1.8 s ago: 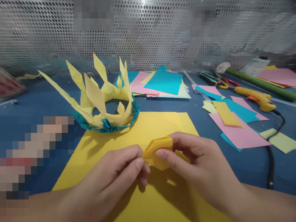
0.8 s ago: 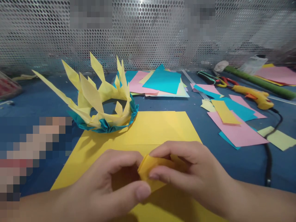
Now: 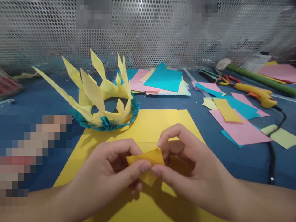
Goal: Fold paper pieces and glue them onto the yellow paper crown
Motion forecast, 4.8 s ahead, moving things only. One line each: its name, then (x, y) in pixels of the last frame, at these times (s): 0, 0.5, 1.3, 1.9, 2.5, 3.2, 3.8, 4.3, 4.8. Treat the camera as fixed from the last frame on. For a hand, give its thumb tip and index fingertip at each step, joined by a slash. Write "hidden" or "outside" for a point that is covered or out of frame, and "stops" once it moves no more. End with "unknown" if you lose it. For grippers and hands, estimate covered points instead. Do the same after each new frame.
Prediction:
small folded yellow paper piece: (147, 164) (149, 158) (147, 160) (147, 163) (149, 161) (154, 166) (148, 157) (151, 155) (153, 162)
left hand: (153, 163)/(144, 174) (151, 165)/(153, 165) (153, 162)/(156, 172) (149, 167)/(158, 174) (153, 165)/(164, 170) (153, 171)/(153, 186) (150, 163)/(156, 173) (150, 159)/(150, 175) (157, 161)/(142, 176)
right hand: (152, 168)/(158, 152) (155, 158)/(157, 153) (158, 156)/(147, 155) (156, 158)/(149, 159) (155, 158)/(158, 162) (146, 168)/(160, 165) (158, 154)/(156, 155) (160, 156)/(149, 158) (164, 160)/(152, 170)

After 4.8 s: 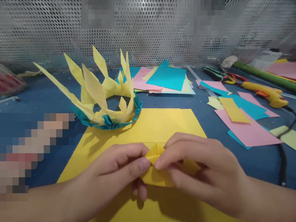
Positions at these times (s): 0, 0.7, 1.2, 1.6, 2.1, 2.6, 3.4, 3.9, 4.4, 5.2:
small folded yellow paper piece: (156, 163) (154, 168) (156, 176) (154, 179) (153, 180) (160, 178) (160, 182) (153, 156) (153, 154) (154, 163)
left hand: (161, 162)/(145, 177) (158, 163)/(145, 180) (152, 169)/(146, 194) (148, 168)/(148, 187) (160, 177)/(151, 186) (160, 169)/(142, 185) (161, 176)/(155, 179) (159, 143)/(152, 138) (152, 162)/(147, 161) (155, 157)/(152, 155)
right hand: (169, 161)/(156, 172) (166, 169)/(173, 195) (159, 176)/(186, 185) (159, 179)/(189, 187) (160, 183)/(189, 182) (159, 170)/(180, 182) (155, 166)/(155, 170) (153, 179)/(152, 166) (153, 165)/(159, 168) (169, 176)/(148, 171)

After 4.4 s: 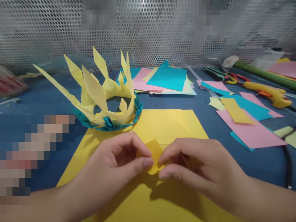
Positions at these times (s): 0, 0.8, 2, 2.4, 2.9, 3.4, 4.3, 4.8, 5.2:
small folded yellow paper piece: (154, 157) (156, 166) (156, 164) (155, 164) (155, 166) (156, 167) (149, 163) (149, 172) (153, 178)
left hand: (153, 164)/(148, 164) (156, 159)/(153, 158) (156, 179)/(150, 172) (156, 175)/(150, 171) (158, 172)/(149, 175) (160, 170)/(156, 150) (164, 166)/(153, 170) (166, 170)/(150, 178) (169, 175)/(146, 181)
right hand: (155, 168)/(160, 171) (171, 179)/(150, 175) (152, 174)/(166, 167) (150, 174)/(168, 173) (155, 170)/(171, 175) (155, 172)/(169, 164) (161, 166)/(157, 172) unknown

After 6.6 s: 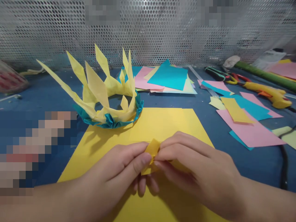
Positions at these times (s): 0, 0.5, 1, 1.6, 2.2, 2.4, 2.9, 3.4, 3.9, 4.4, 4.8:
small folded yellow paper piece: (152, 156) (153, 160) (153, 158) (150, 160) (162, 171) (163, 169) (162, 179) (157, 174) (151, 175) (155, 177) (156, 178)
left hand: (158, 153)/(153, 178) (162, 171)/(150, 181) (161, 158)/(146, 168) (159, 156)/(145, 176) (159, 163)/(162, 165) (165, 170)/(162, 168) (164, 190)/(157, 188) (155, 166)/(150, 181) (153, 162)/(147, 176) (153, 164)/(143, 182) (158, 172)/(152, 180)
right hand: (160, 160)/(158, 169) (156, 161)/(160, 147) (158, 159)/(155, 145) (171, 168)/(147, 173) (156, 164)/(160, 171) (156, 157)/(160, 168) (154, 170)/(163, 184) (162, 157)/(156, 162) (162, 165)/(153, 170) (155, 166)/(153, 162) (159, 168)/(155, 146)

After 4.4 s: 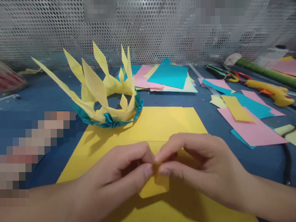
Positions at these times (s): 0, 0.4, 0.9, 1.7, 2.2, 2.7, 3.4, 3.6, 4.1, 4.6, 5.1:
small folded yellow paper piece: (156, 178) (157, 178) (156, 175) (154, 156) (149, 155) (153, 156) (154, 155) (153, 155) (152, 155) (152, 155) (153, 159)
left hand: (154, 164)/(144, 183) (159, 172)/(153, 180) (157, 170)/(150, 186) (159, 162)/(149, 165) (151, 147)/(143, 158) (152, 150)/(150, 158) (155, 159)/(165, 152) (157, 165)/(164, 159) (167, 159)/(160, 151) (154, 166)/(146, 164) (154, 169)/(146, 175)
right hand: (155, 166)/(153, 162) (160, 168)/(155, 146) (156, 168)/(150, 143) (160, 159)/(148, 150) (174, 162)/(152, 168) (154, 181)/(152, 163) (157, 156)/(163, 164) (155, 159)/(161, 167) (157, 159)/(158, 162) (147, 168)/(160, 169) (148, 171)/(162, 176)

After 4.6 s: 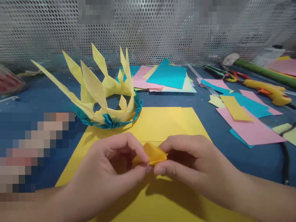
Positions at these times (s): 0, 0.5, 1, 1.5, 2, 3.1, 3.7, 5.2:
small folded yellow paper piece: (151, 155) (151, 159) (154, 160) (151, 161) (153, 166) (151, 149) (150, 151) (155, 158)
left hand: (153, 166)/(145, 164) (153, 169)/(145, 175) (154, 162)/(149, 167) (155, 155)/(149, 139) (159, 163)/(159, 143) (151, 154)/(159, 143) (152, 153)/(150, 129) (150, 152)/(146, 146)
right hand: (146, 168)/(159, 169) (147, 171)/(161, 175) (149, 170)/(167, 179) (153, 166)/(153, 177) (174, 190)/(152, 202) (157, 155)/(154, 158) (154, 164)/(155, 165) (167, 162)/(180, 179)

